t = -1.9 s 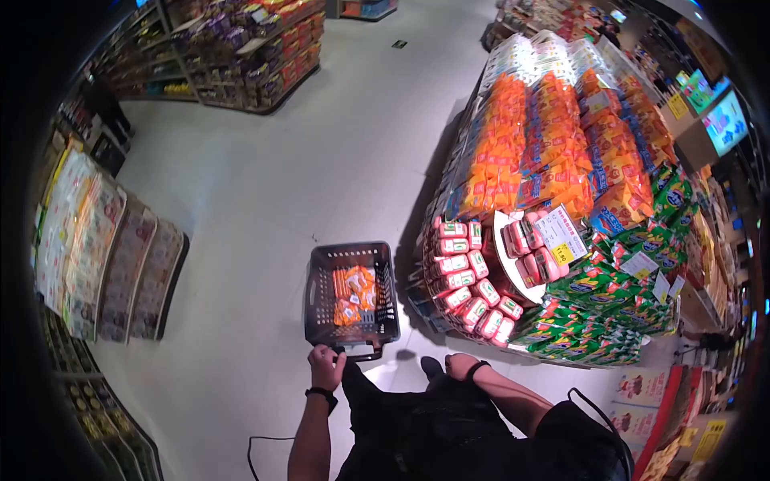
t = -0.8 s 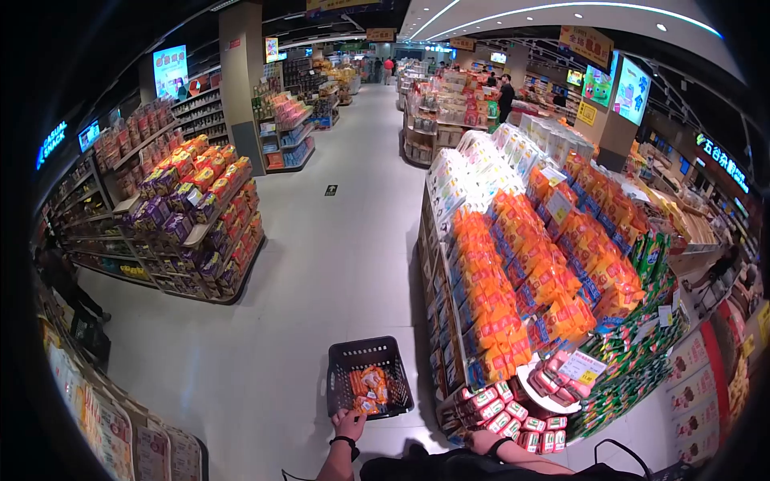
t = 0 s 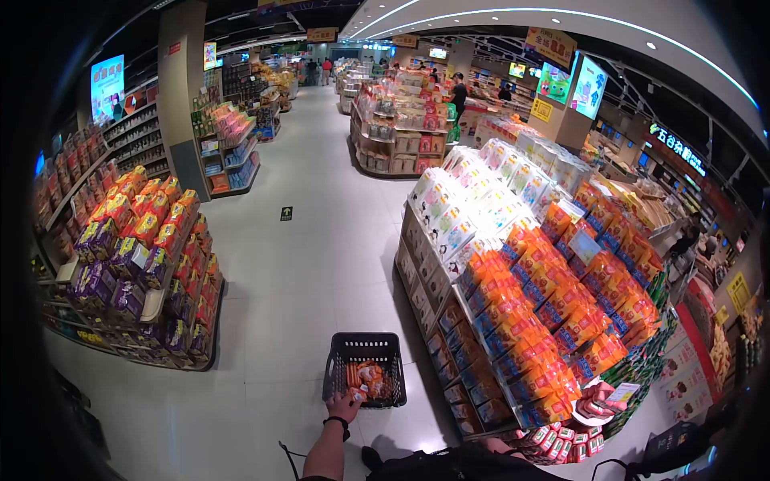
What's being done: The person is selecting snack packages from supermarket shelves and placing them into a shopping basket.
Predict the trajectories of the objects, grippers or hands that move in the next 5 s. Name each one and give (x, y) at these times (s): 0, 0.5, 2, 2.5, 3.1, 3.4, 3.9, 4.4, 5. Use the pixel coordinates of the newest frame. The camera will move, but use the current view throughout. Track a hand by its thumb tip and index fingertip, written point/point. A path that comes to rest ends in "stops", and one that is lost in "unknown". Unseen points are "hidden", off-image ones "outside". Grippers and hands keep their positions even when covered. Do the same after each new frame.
black plastic shopping basket: (365, 369) (365, 334) (369, 262) (375, 260) (386, 255) (394, 249) stops
orange sausage pack with lion print: hidden hidden hidden (478, 251) (483, 256) (483, 248) (491, 210) (484, 181) (492, 214)
left hand: (361, 402)/(353, 400) (347, 355)/(329, 352) (357, 269)/(343, 272) (367, 264)/(367, 272) (399, 266)/(396, 272) (461, 239)/(459, 244) (481, 225)/(489, 217) (483, 180)/(486, 184) (483, 215)/(492, 215)
right hand: (471, 451)/(471, 446) (461, 420)/(466, 422) (438, 319)/(440, 323) (482, 260)/(486, 258) (487, 262)/(487, 264) (488, 255)/(487, 257) (499, 216)/(498, 219) (486, 193)/(495, 193) (488, 219)/(493, 222)

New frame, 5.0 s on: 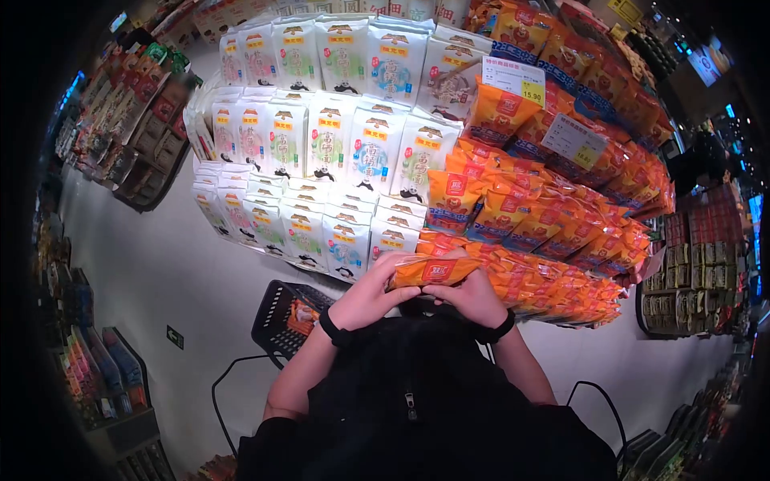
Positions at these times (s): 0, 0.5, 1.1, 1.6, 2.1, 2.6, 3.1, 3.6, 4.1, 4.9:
orange sausage pack with lion print: hidden hidden (476, 288) (482, 290) (526, 298) (522, 300) (504, 300) (465, 290) stops
orange sausage pack with lion print: hidden hidden hidden hidden hidden hidden hidden hidden (504, 294) (547, 301)
left hand: (418, 292)/(419, 258) (424, 273)/(429, 268) (427, 274)/(425, 270) (432, 284)/(435, 275) (447, 283)/(458, 263) (496, 319)/(491, 298) (482, 312)/(485, 290) (411, 303)/(414, 297) (398, 309)/(403, 302) (502, 316)/(500, 292)
right hand: (429, 285)/(430, 262) (433, 287)/(441, 276) (485, 291)/(490, 283) (491, 296)/(489, 291) (538, 305)/(541, 300) (555, 300)/(560, 293) (529, 298)/(523, 299) (484, 292)/(479, 290) (516, 292)/(517, 282) (565, 300)/(568, 296)

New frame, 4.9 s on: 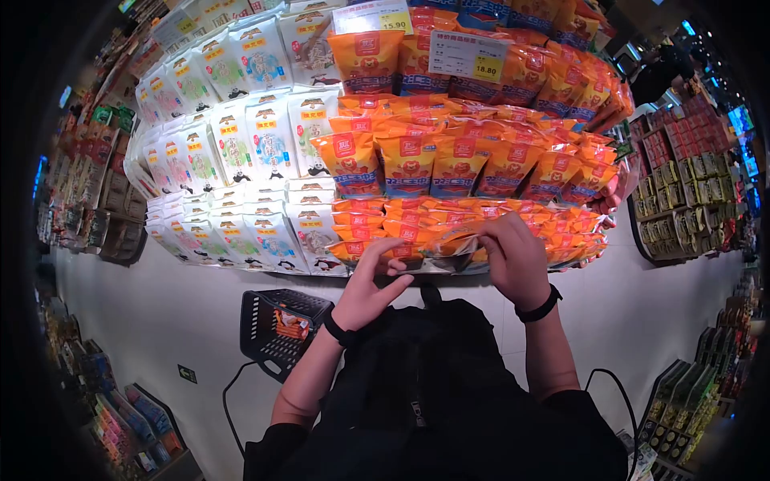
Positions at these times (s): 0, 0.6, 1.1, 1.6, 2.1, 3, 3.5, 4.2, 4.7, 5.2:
orange sausage pack with lion print: (457, 244) (460, 272) (452, 261) (448, 253) stops
orange sausage pack with lion print: hidden hidden hidden hidden (487, 250) (502, 228) (507, 244) (489, 253) stops
orange sausage pack with lion print: hidden hidden hidden hidden hidden hidden hidden hidden (531, 255) (566, 259)
left hand: (410, 274)/(401, 245) (473, 275)/(459, 259) (448, 271)/(434, 252) (428, 284)/(428, 277) (464, 283)/(463, 269) (498, 233)/(510, 227) (511, 262)/(503, 243) (482, 281)/(477, 272) (503, 276)/(496, 259) (536, 273)/(534, 243)
right hand: (485, 238)/(483, 231) (514, 248)/(504, 235) (473, 254)/(470, 256) (475, 248)/(474, 240) (502, 245)/(499, 243) (585, 233)/(579, 214) (538, 240)/(532, 238) (507, 247)/(511, 243) (534, 250)/(534, 247) (590, 252)/(588, 248)

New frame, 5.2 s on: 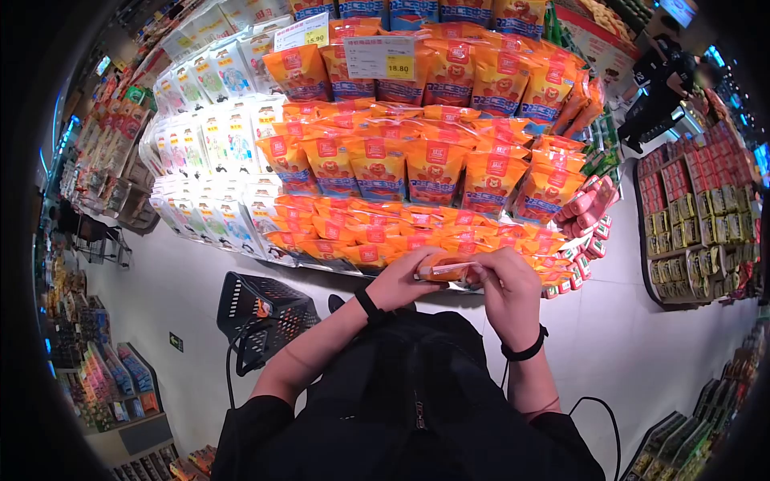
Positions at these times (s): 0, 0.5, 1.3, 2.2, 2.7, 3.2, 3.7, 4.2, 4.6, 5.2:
orange sausage pack with lion print: (449, 271) (398, 250) (449, 284) (452, 270) (460, 270) stops
orange sausage pack with lion print: hidden hidden (510, 273) (510, 273) (502, 277) (535, 293) (529, 325) (514, 294) (504, 281) hidden
left hand: (440, 287)/(443, 253) (396, 261)/(416, 271) (424, 288)/(425, 276) (412, 284)/(418, 276) (436, 291)/(442, 285) (443, 294)/(451, 291) (498, 313)/(505, 311) (446, 302)/(453, 298) (412, 291)/(421, 289) (359, 291)/(369, 286)
right hand: (481, 267)/(477, 260) (516, 246)/(506, 240) (471, 278)/(468, 273) (476, 276)/(476, 262) (509, 276)/(511, 274) (560, 308)/(563, 299) (578, 305)/(584, 297) (530, 298)/(533, 296) (513, 286)/(516, 283) (506, 258)/(505, 251)

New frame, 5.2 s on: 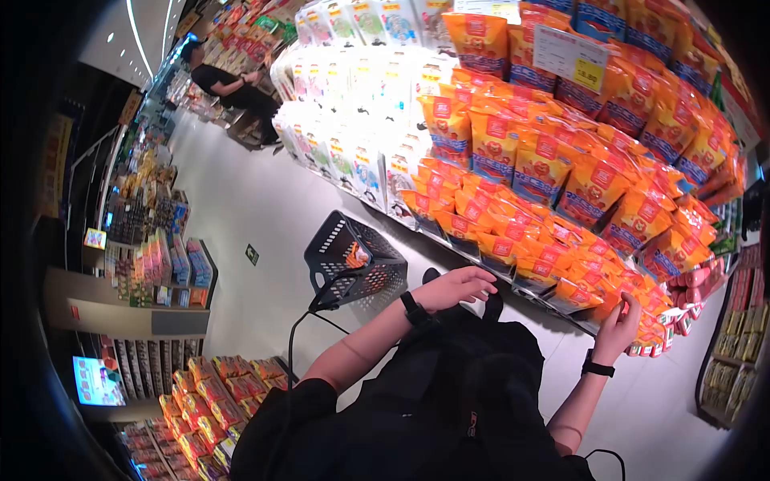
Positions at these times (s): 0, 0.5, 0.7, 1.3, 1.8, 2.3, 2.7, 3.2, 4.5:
orange sausage pack with lion print: (420, 206) (420, 206) (420, 206) (392, 194) (340, 159) (294, 158) (346, 167) (406, 187) (419, 212)
left hand: (484, 283)/(493, 281) (416, 245)/(427, 244) (392, 225)/(402, 224) (381, 194)/(386, 177) (332, 146)/(351, 149) (292, 121)/(298, 123) (344, 137)/(364, 148) (400, 170)/(416, 177) (493, 336)/(500, 331)
right hand: (622, 304)/(625, 297) (466, 237)/(465, 226) (428, 208)/(429, 196) (404, 194)/(398, 188) (339, 153)/(336, 141) (362, 171)/(361, 179) (345, 184)/(369, 160) (422, 188)/(424, 190) (508, 411)/(511, 403)

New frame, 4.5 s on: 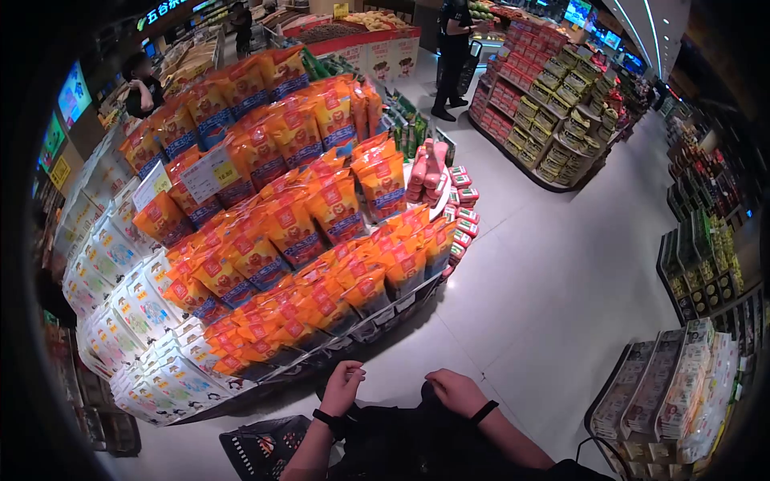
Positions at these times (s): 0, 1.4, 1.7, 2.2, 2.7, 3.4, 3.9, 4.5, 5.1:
orange sausage pack with lion print: (437, 250) (437, 250) (436, 250) (475, 233) (471, 210) (458, 234) (440, 247) stops
left hand: (360, 372)/(360, 365) (449, 245)/(437, 235) (449, 228)/(441, 228) (494, 203)/(491, 202) (490, 209)/(469, 211) (471, 260)/(451, 263) (417, 295)/(413, 296) (412, 293)/(412, 305) (478, 356)/(477, 369)
right hand: (435, 384)/(430, 379) (486, 249)/(482, 247) (499, 223)/(495, 224) (497, 221)/(480, 210) (499, 211)/(483, 211) (465, 241)/(459, 234) (444, 260)/(441, 256) (475, 269)/(473, 265) (506, 332)/(506, 332)

